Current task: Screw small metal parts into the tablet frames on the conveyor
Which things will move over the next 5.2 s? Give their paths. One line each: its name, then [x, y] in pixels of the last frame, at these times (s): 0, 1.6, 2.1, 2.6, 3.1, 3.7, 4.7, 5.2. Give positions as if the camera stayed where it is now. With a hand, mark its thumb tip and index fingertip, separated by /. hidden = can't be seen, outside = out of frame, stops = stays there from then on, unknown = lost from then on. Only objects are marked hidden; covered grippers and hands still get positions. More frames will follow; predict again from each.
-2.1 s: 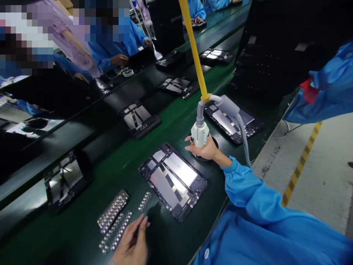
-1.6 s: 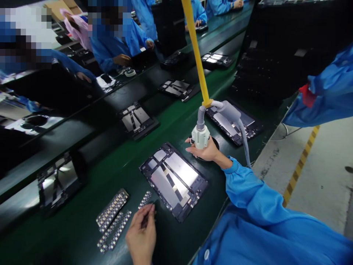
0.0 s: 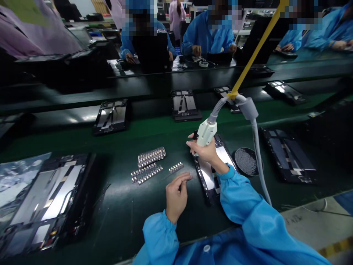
white electric screwdriver: [207, 132] [233, 156] [222, 159] [216, 154] [290, 146] [287, 151] [271, 148] [210, 133]
black tablet frame with silver panels: [212, 168] [135, 126] [128, 114] [118, 114] [109, 115] stops
black tablet frame with silver panels: [185, 105] [185, 105] [185, 105] [157, 107] [188, 169] [203, 166] [212, 169] [212, 169]
left hand: [185, 180]/[192, 179] [128, 142]/[132, 132] [147, 133]/[152, 120] [164, 109]/[163, 108] [188, 197]/[194, 176] [235, 195]/[241, 180] [196, 160]/[192, 161] [194, 156]/[191, 155]
right hand: [186, 142]/[188, 138] [221, 170]/[210, 164] [212, 176]/[203, 165] [214, 177]/[203, 160] [264, 146]/[262, 141] [259, 150]/[260, 146] [236, 152]/[235, 143] [189, 145]/[191, 137]

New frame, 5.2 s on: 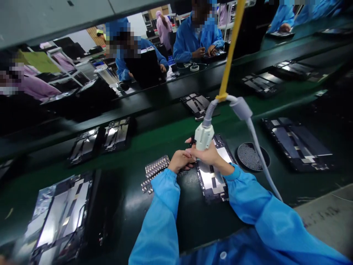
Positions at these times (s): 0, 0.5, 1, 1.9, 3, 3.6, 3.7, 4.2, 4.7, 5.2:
white electric screwdriver: [204, 136] [197, 138] [193, 145] [288, 140] [294, 139] [215, 135] [213, 133] [204, 135] [206, 135] [202, 137]
short strip of small metal parts: [180, 173] [180, 173] [180, 173] [187, 177] stops
left hand: [197, 159]/[194, 158] [195, 157]/[194, 158] [187, 161]/[188, 162] [187, 180]/[180, 181] [204, 182]/[201, 176] [185, 182]/[184, 179] [185, 181]/[186, 178] [182, 181]/[184, 178] stops
right hand: [185, 151]/[187, 143] [179, 153]/[183, 145] [179, 156]/[184, 153] [255, 146]/[259, 144] [246, 145]/[247, 138] [196, 148]/[196, 141] [192, 148]/[192, 141] [189, 147]/[190, 142] [187, 147]/[188, 141] [185, 150]/[186, 146]

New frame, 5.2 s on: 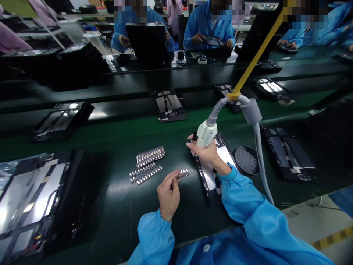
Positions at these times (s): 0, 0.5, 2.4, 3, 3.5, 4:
white electric screwdriver: [207, 133] [204, 138] [264, 144] [287, 149] [279, 148] [289, 147]
black tablet frame with silver panels: [214, 168] [214, 167] [163, 106] stops
black tablet frame with silver panels: [169, 105] [169, 105] hidden [201, 167] [212, 168] [212, 172]
left hand: [175, 178]/[181, 173] [222, 204]/[222, 194] unknown
right hand: [187, 144]/[188, 139] [185, 147]/[187, 143] [248, 146]/[246, 142] [263, 148]/[262, 144] [256, 148]/[256, 146] [251, 146]/[254, 140]

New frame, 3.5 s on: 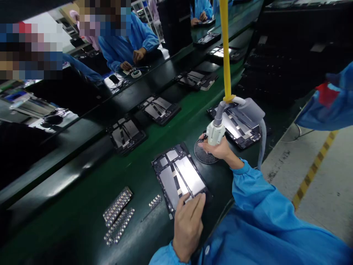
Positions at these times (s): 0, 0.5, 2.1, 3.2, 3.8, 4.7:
white electric screwdriver: [215, 133] [208, 138] [140, 176] [213, 135] [203, 138] [157, 159]
left hand: [196, 207]/[205, 196] [157, 193]/[157, 193] [155, 179]/[155, 178] [151, 210]/[149, 213] [168, 209]/[164, 202] [153, 208]/[156, 204]
right hand: [197, 145]/[199, 140] [182, 154]/[183, 144] [127, 200]/[137, 188] [191, 149]/[192, 140] [186, 152]/[188, 145] [141, 180]/[143, 170]

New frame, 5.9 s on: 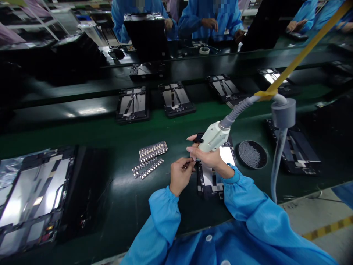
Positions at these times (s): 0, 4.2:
white electric screwdriver: [213, 137] [301, 134]
black tablet frame with silver panels: [176, 98] [176, 136]
left hand: [195, 162]/[196, 162] [169, 157]/[170, 138]
right hand: [186, 148]/[188, 140] [272, 138]/[268, 135]

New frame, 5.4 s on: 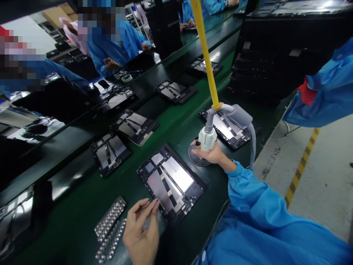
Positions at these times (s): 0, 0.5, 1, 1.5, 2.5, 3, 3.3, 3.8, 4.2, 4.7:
white electric screwdriver: [208, 138] [191, 146] [133, 168] [128, 172] [206, 133] [204, 141] [201, 143] [206, 140] [125, 165] [127, 168]
left hand: [155, 208]/[155, 203] [146, 200]/[147, 200] [151, 187]/[148, 188] [150, 187]/[150, 185] [151, 214]/[149, 216] [138, 223]/[135, 222] [137, 223]/[134, 217] [152, 214]/[153, 212] [138, 216]/[141, 206] [127, 226]/[132, 218]
right hand: [189, 152]/[191, 145] [165, 170]/[165, 157] [116, 198]/[117, 185] [110, 205]/[115, 188] [181, 154]/[186, 147] [186, 157]/[186, 149] [185, 160]/[186, 152] [178, 161]/[179, 151] [109, 196]/[114, 183] [113, 194]/[117, 187]

